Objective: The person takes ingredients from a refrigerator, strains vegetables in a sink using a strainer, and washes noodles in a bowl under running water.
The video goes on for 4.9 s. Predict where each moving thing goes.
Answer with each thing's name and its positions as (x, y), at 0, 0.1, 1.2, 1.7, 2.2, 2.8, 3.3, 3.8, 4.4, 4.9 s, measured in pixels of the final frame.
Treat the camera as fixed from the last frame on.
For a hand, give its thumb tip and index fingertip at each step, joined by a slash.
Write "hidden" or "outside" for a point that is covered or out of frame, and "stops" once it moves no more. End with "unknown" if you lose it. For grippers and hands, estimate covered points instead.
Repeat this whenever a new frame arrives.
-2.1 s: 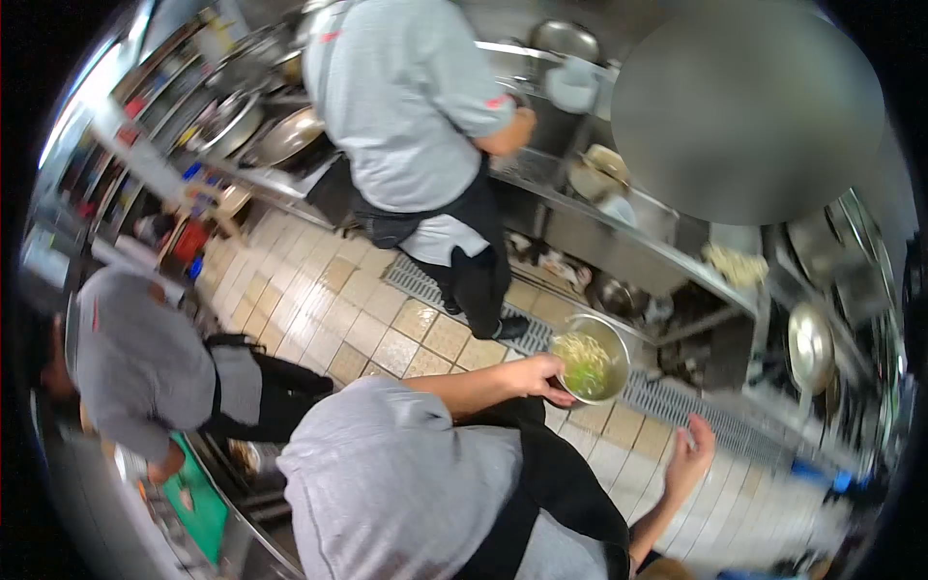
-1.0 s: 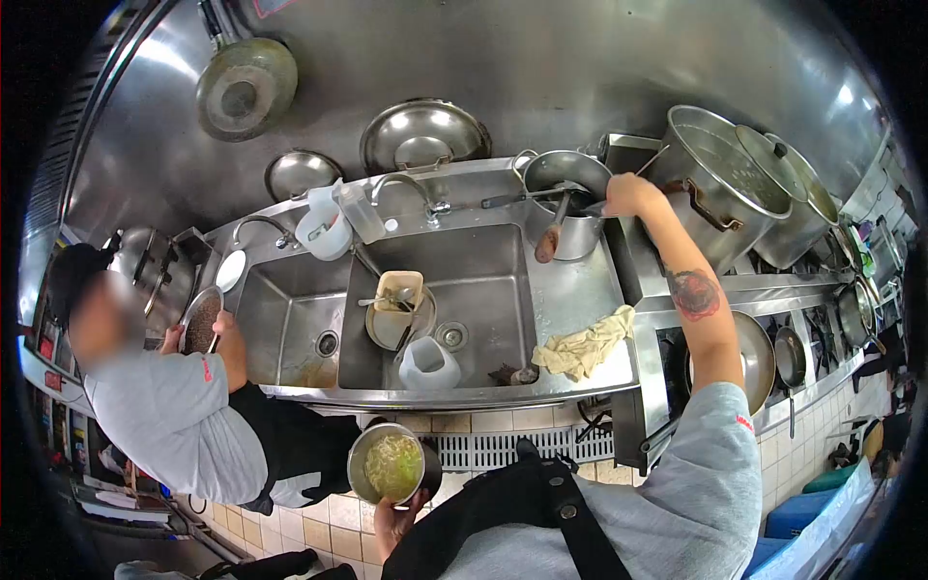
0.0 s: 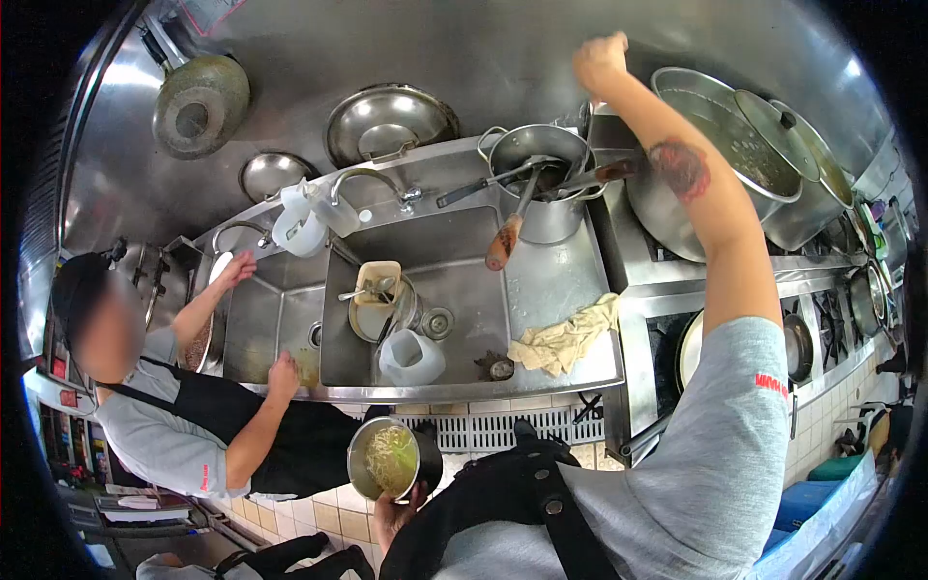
small steel pot: (387, 458) (391, 458) (421, 540) outside outside outside outside outside hidden outside
long-handled mesh strainer: (580, 157) (575, 155) (356, 464) outside outside outside outside outside outside outside
left hand: (393, 485)/(409, 476) (397, 485)/(413, 475) (441, 563)/(434, 548) outside outside outside outside unknown
right hand: (596, 88)/(596, 74) (576, 60)/(577, 47) (559, 408)/(539, 363) (458, 578)/(454, 577) outside outside outside outside outside outside

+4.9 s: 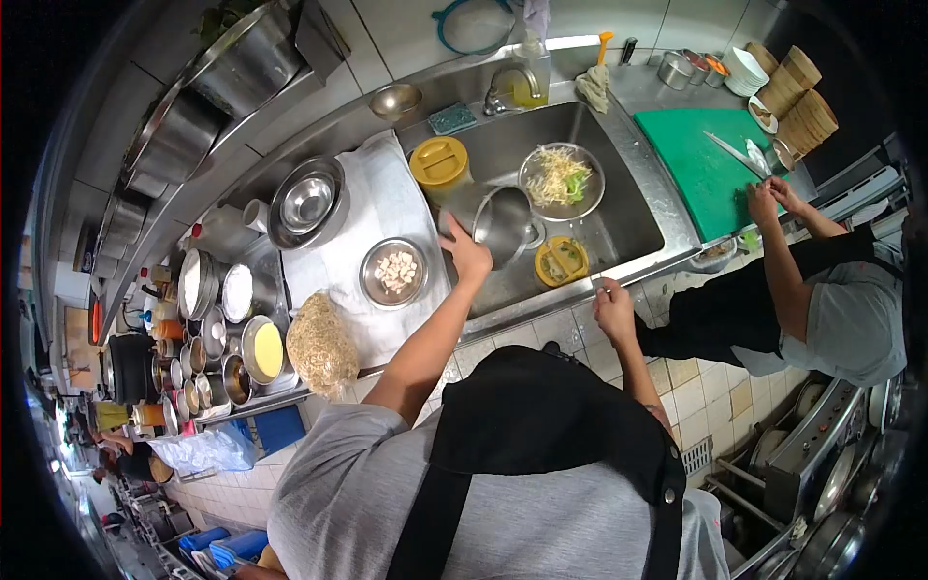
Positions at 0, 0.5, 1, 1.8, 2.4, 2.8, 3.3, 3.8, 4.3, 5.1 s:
small steel pot: (497, 228) (487, 246) (487, 251) (500, 256) (500, 256) hidden hidden hidden hidden hidden
long-handled mesh strainer: (561, 183) (564, 193) (550, 195) (664, 452) (755, 479) (806, 440) (830, 351) (804, 252) (763, 214) (762, 211)
left hand: (468, 249)/(443, 213) (476, 262)/(483, 266) (476, 259)/(482, 280) (632, 363)/(633, 339) (578, 393)/(570, 384) (736, 412)/(736, 405) (793, 390)/(792, 385) (813, 327)/(811, 325) (806, 330)/(801, 328) (821, 338)/(815, 338)
right hand: (599, 290)/(600, 281) (600, 310)/(601, 302) (573, 324)/(574, 314) (631, 531)/(630, 524) (706, 517)/(707, 515) (767, 482)/(767, 480) (814, 403)/(811, 402) (812, 296)/(808, 297) (776, 244)/(772, 242) (785, 248)/(782, 238)

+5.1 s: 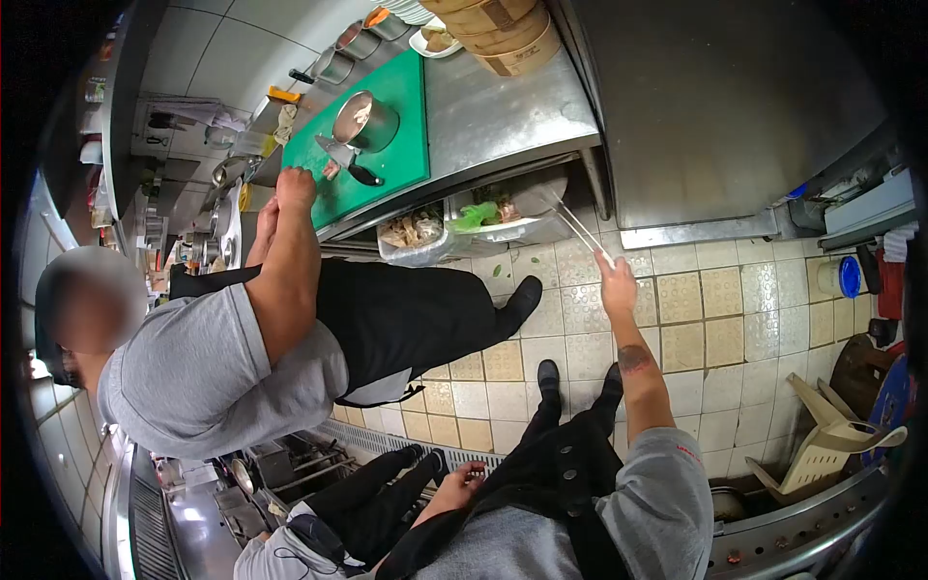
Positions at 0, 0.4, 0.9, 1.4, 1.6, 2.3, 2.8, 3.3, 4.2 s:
long-handled mesh strainer: (536, 193) (545, 206) (537, 225) (432, 349) (401, 385) (338, 459) (333, 502) (269, 546) (266, 574)
left hand: (481, 479)/(482, 468) (492, 478)/(492, 465) (486, 500)/(484, 483) (422, 505)/(418, 492) (411, 509)/(407, 499) (386, 525)/(384, 521) (387, 532)/(394, 532) (339, 529)/(342, 530) (311, 556)/(313, 554)
right hand: (608, 273)/(598, 251) (623, 306)/(615, 283) (624, 333)/(613, 313) (538, 423)/(531, 410) (471, 444)/(466, 437) (351, 445)/(359, 443) (327, 473)/(332, 473) (279, 519)/(273, 520) (267, 574)/(270, 571)

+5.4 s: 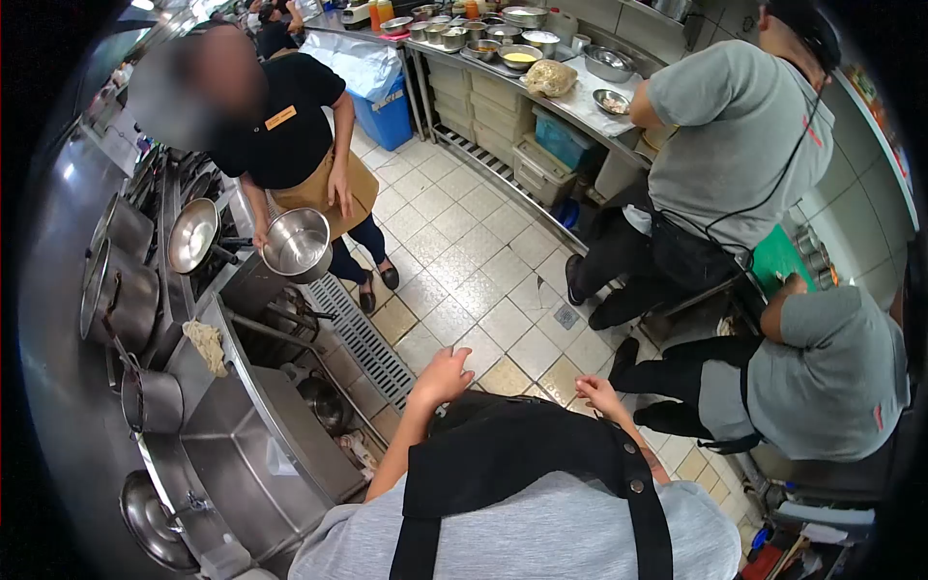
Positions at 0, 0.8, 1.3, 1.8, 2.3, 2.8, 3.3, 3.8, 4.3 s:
clear plastic bag of bean sprouts: (550, 78) (550, 78) (550, 78) (554, 88) (562, 97) (564, 100) (559, 95) (558, 84) (569, 71)
left hand: (472, 374)/(468, 351) (445, 258)/(439, 244) (429, 212)/(421, 206) (433, 149)/(426, 147) (394, 109)/(394, 105) (405, 85)/(410, 83) (431, 74)/(436, 73) (454, 54)/(464, 52) (528, 24)/(535, 21)
right hand: (580, 381)/(576, 381) (503, 195)/(502, 196) (516, 125)/(514, 127) (530, 75)/(529, 70) (532, 78)/(536, 80) (531, 76)/(534, 77) (535, 73)/(540, 69) (541, 48)/(544, 49) (559, 25)/(561, 25)

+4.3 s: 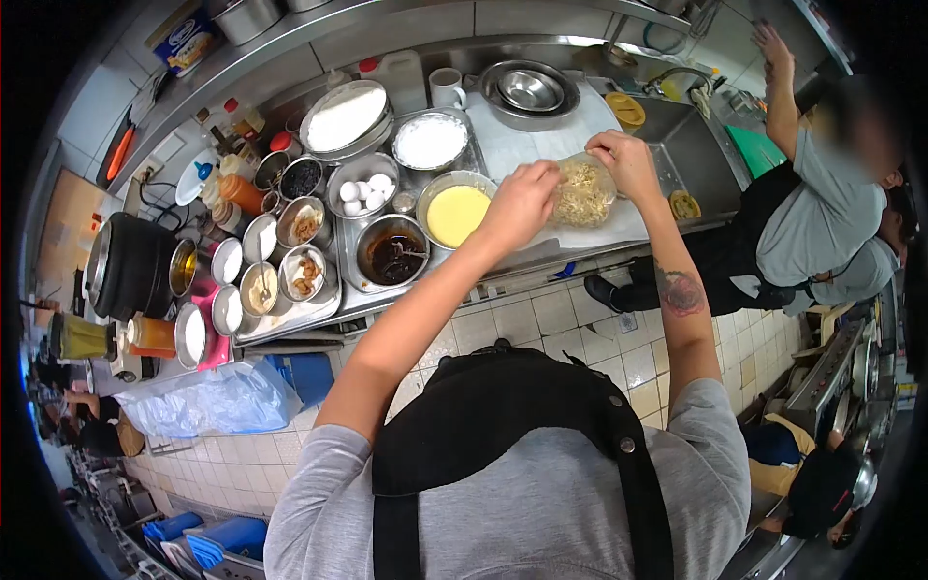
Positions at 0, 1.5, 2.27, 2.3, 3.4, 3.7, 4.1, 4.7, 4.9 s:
clear plastic bag of bean sprouts: (583, 191) (573, 230) (563, 228) (563, 229) (558, 218) (553, 216) (545, 210) (545, 194) (546, 187)
left hand: (554, 198)/(564, 183) (574, 186)/(573, 185) (556, 209)/(562, 207) (557, 209)/(563, 207) (527, 227)/(525, 226) (519, 232)/(518, 232) (537, 238)/(532, 231) (545, 222)/(536, 213) (566, 219)/(551, 203)
right hand: (594, 152)/(593, 147) (610, 229)/(614, 224) (583, 231)/(583, 222) (583, 231)/(584, 223) (586, 242)/(587, 238) (602, 241)/(602, 239) (591, 224)/(593, 224) (580, 200)/(582, 198) (573, 194)/(574, 190)

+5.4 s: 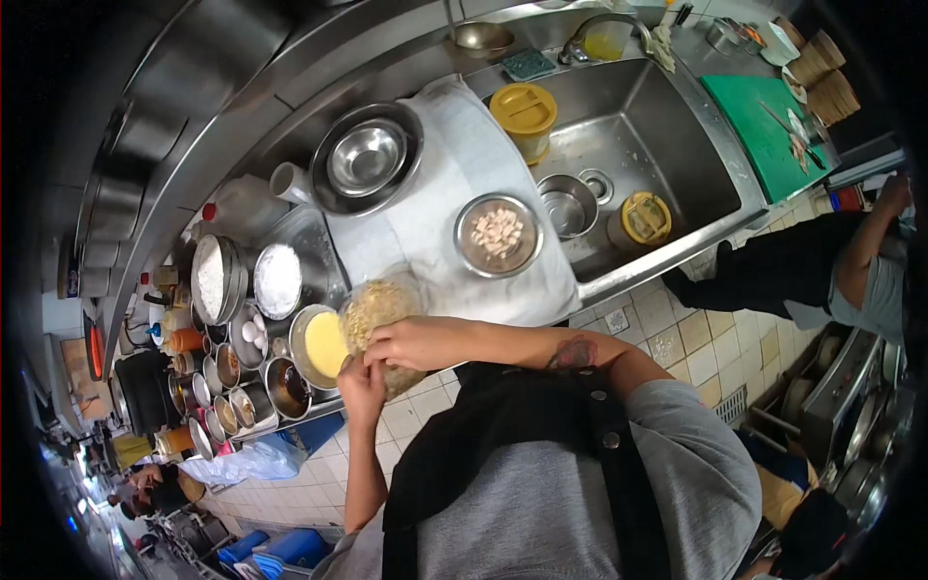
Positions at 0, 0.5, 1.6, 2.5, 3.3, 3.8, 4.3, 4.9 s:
small steel pot: (564, 206) (564, 206) (564, 206) (608, 153) (609, 151) (621, 154) (601, 156) (619, 143)
left hand: (376, 357)/(373, 364) (376, 355)/(369, 370) (490, 351)/(483, 342) (524, 371)/(520, 365) (527, 372)/(522, 364) (529, 361)/(524, 353) (530, 356)/(525, 347) (535, 349)/(530, 341)
right hand: (393, 364)/(381, 359) (620, 68)/(610, 82) (603, 155)/(594, 154) (606, 155)/(602, 151) (627, 176)/(626, 174) (621, 166)/(621, 163) (614, 125)/(611, 135) (614, 160)/(611, 147)

